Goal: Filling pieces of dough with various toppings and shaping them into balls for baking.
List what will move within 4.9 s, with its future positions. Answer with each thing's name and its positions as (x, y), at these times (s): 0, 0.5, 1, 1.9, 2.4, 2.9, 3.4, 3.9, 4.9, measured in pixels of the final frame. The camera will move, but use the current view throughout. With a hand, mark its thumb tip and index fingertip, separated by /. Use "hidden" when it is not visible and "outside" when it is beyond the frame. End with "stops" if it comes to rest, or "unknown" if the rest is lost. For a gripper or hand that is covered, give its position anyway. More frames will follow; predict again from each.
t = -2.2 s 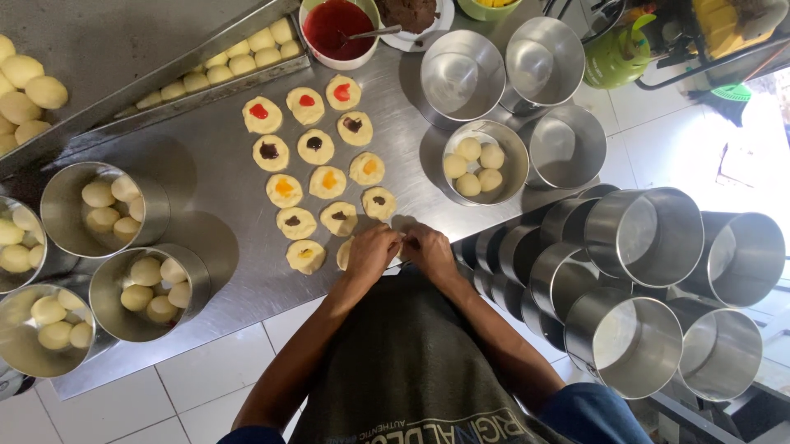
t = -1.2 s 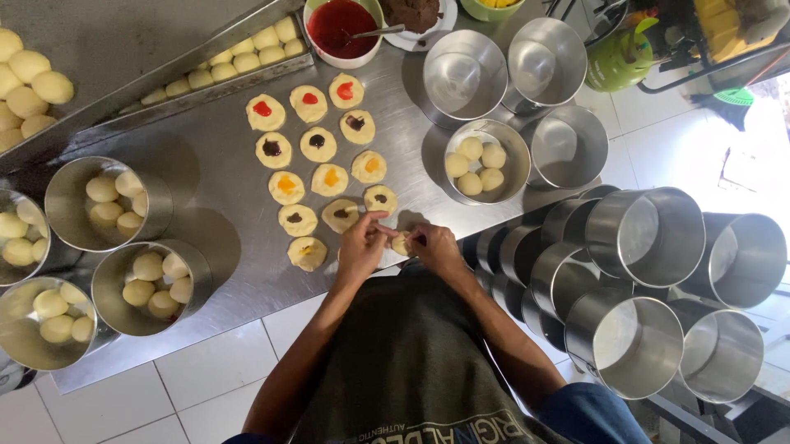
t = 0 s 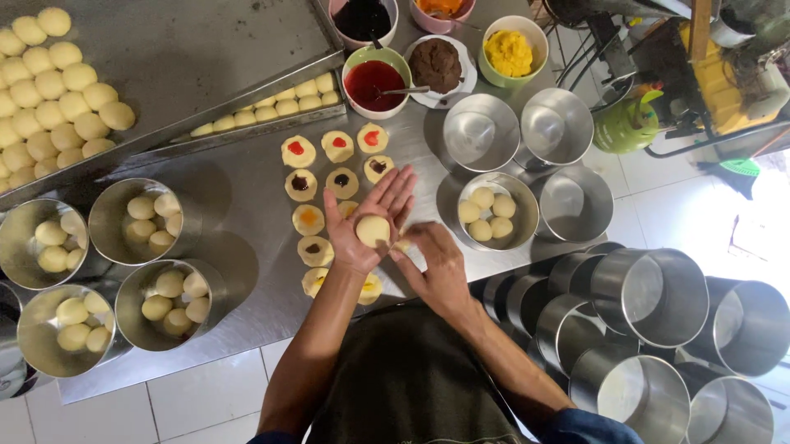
dough piece with filling: (373, 231) (381, 238) (382, 238) (469, 141) (458, 139) (466, 133) stops
left hand: (317, 191)/(396, 169) (325, 201)/(398, 177) (322, 207)/(389, 173) (305, 234)/(361, 196) (331, 235)/(367, 215) (392, 261)/(378, 228) (388, 239)/(384, 229) (398, 243)/(393, 231) (403, 246)/(396, 239)
right hand: (392, 252)/(400, 242) (380, 255)/(374, 223) (382, 263)/(383, 217) (464, 148)/(470, 131) (456, 149)/(462, 135) (444, 184)/(452, 170) (407, 263)/(406, 235) (400, 250)/(396, 234) (403, 258)/(406, 245)

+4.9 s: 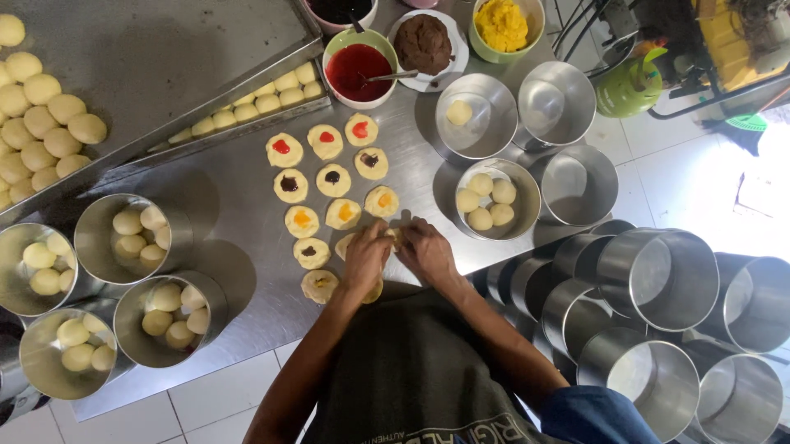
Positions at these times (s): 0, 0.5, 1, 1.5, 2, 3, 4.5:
dough piece with chocolate filling: (394, 236) (400, 241) (399, 241) (389, 214) (344, 219) (364, 246) (399, 197)
left hand: (398, 238)/(391, 231) (402, 247)/(398, 241) (388, 238)/(392, 225) (336, 219)/(381, 206) (278, 197)/(355, 152) (315, 198)/(392, 178) (294, 213)/(349, 155)
right hand: (400, 249)/(402, 235) (404, 244)/(405, 239) (407, 245)/(407, 238) (396, 221)/(397, 217) (351, 257)/(349, 238) (374, 267)/(347, 223) (400, 207)/(398, 185)

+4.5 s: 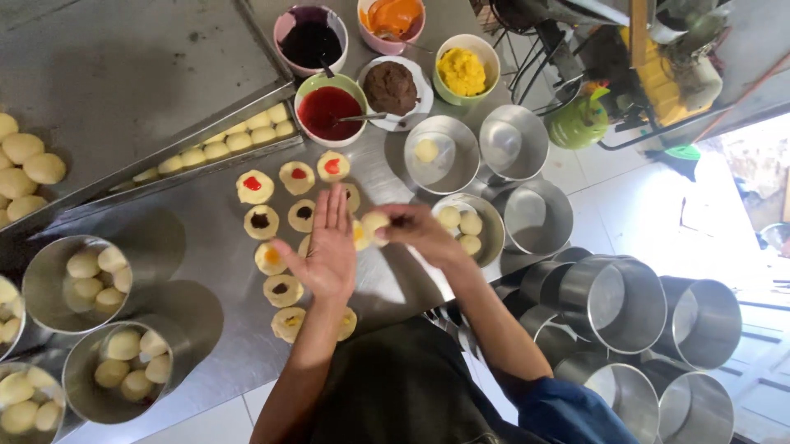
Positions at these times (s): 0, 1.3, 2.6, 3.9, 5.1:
dough piece with chocolate filling: (375, 227) (453, 152) stops
dough piece with orange filling: (359, 234) (359, 234) (366, 237) (372, 266) (371, 254)
left hand: (269, 247)/(324, 187) (359, 258)/(341, 220) (370, 250)/(365, 234) (374, 268)/(371, 265) (329, 249)/(340, 237)
right hand: (377, 236)/(374, 214) (372, 222)/(388, 218) (369, 244)/(370, 231) (377, 270)/(376, 264) (380, 257)/(380, 252)

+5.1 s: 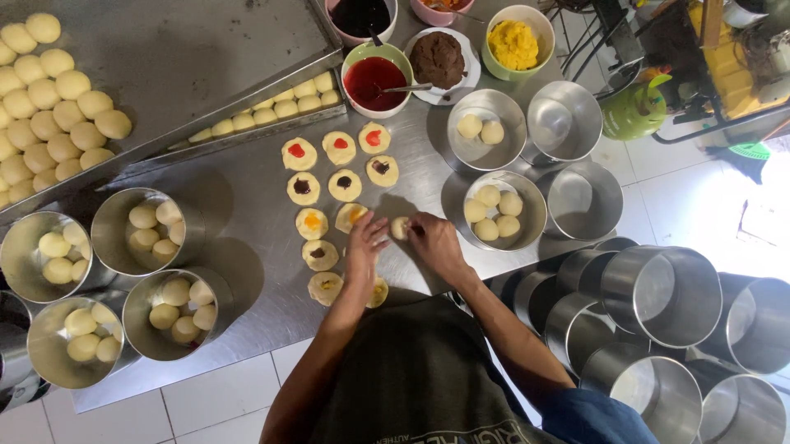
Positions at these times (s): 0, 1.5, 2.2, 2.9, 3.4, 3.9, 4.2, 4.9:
dough piece with orange filling: (401, 228) (369, 239) (368, 237) (396, 219) (472, 136) (459, 141) (461, 144) (464, 138)
left hand: (360, 221)/(371, 211) (316, 198)/(399, 169) (304, 211)/(378, 165) (314, 215)/(375, 173) (361, 250)/(382, 231) (364, 252)/(386, 238) (367, 253)/(388, 240) (379, 255)/(380, 238)
right hand: (409, 233)/(410, 228) (370, 252)/(357, 223) (366, 256)/(363, 214) (396, 236)/(386, 197) (470, 144)/(469, 129) (457, 150)/(457, 138) (460, 143)/(465, 140) (464, 134)/(472, 110)

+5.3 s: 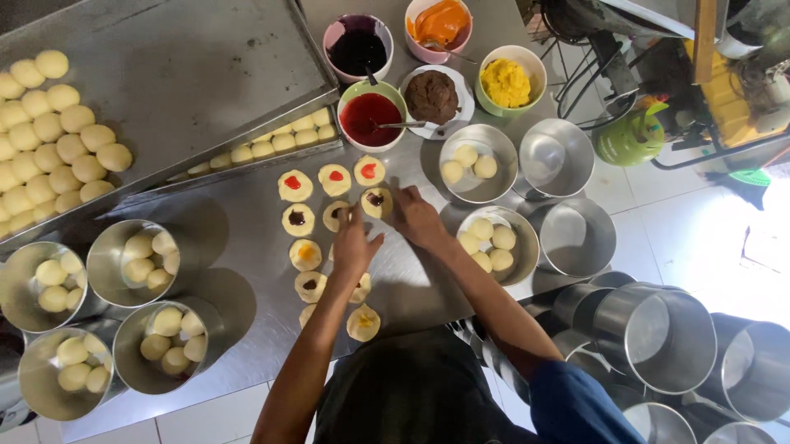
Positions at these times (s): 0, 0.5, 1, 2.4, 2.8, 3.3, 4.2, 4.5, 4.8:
dough piece with dark berry filling: (377, 202) (379, 206) (382, 207) (389, 261) (391, 268) (391, 269) (369, 254) (347, 260) (347, 264)
left hand: (383, 239)/(359, 204) (379, 218)/(363, 197) (380, 219)/(373, 197) (387, 265)/(386, 260) (393, 266)/(388, 264) (393, 271)/(392, 264) (325, 252)/(364, 246) (291, 244)/(360, 211) (282, 246)/(357, 202)
right hand: (396, 221)/(395, 193) (394, 211)/(387, 204) (383, 217)/(382, 195) (393, 276)/(396, 257) (395, 268)/(397, 263) (399, 269)/(397, 266) (378, 264)/(378, 258) (354, 287)/(351, 275) (355, 294)/(362, 290)

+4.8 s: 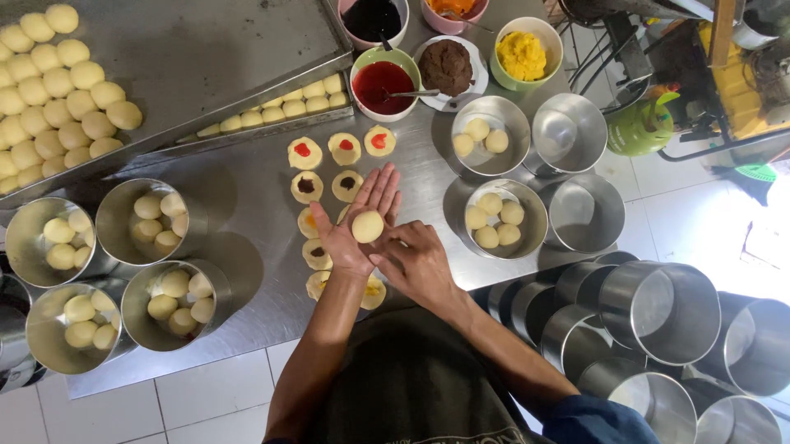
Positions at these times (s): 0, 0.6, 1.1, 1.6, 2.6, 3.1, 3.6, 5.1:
dough piece with dark berry filling: (367, 226) (370, 234) (390, 231) (475, 165) (471, 161) (480, 158) stops
dough piece with red jam filling: (379, 141) (379, 141) (379, 141) (379, 141) (379, 141) (379, 141) (388, 153) (398, 197)
left hand: (303, 206)/(377, 168) (306, 208)/(377, 164) (316, 210)/(386, 173) (307, 222)/(371, 189) (318, 221)/(379, 192) (390, 197)/(375, 188) (378, 175)/(372, 141) (398, 209)/(397, 196)
right hand: (374, 255)/(380, 253) (368, 251)/(370, 213) (386, 250)/(381, 219) (474, 171)/(470, 159) (475, 142)/(468, 136) (419, 173)/(417, 151) (395, 182)/(400, 153) (401, 203)/(401, 197)

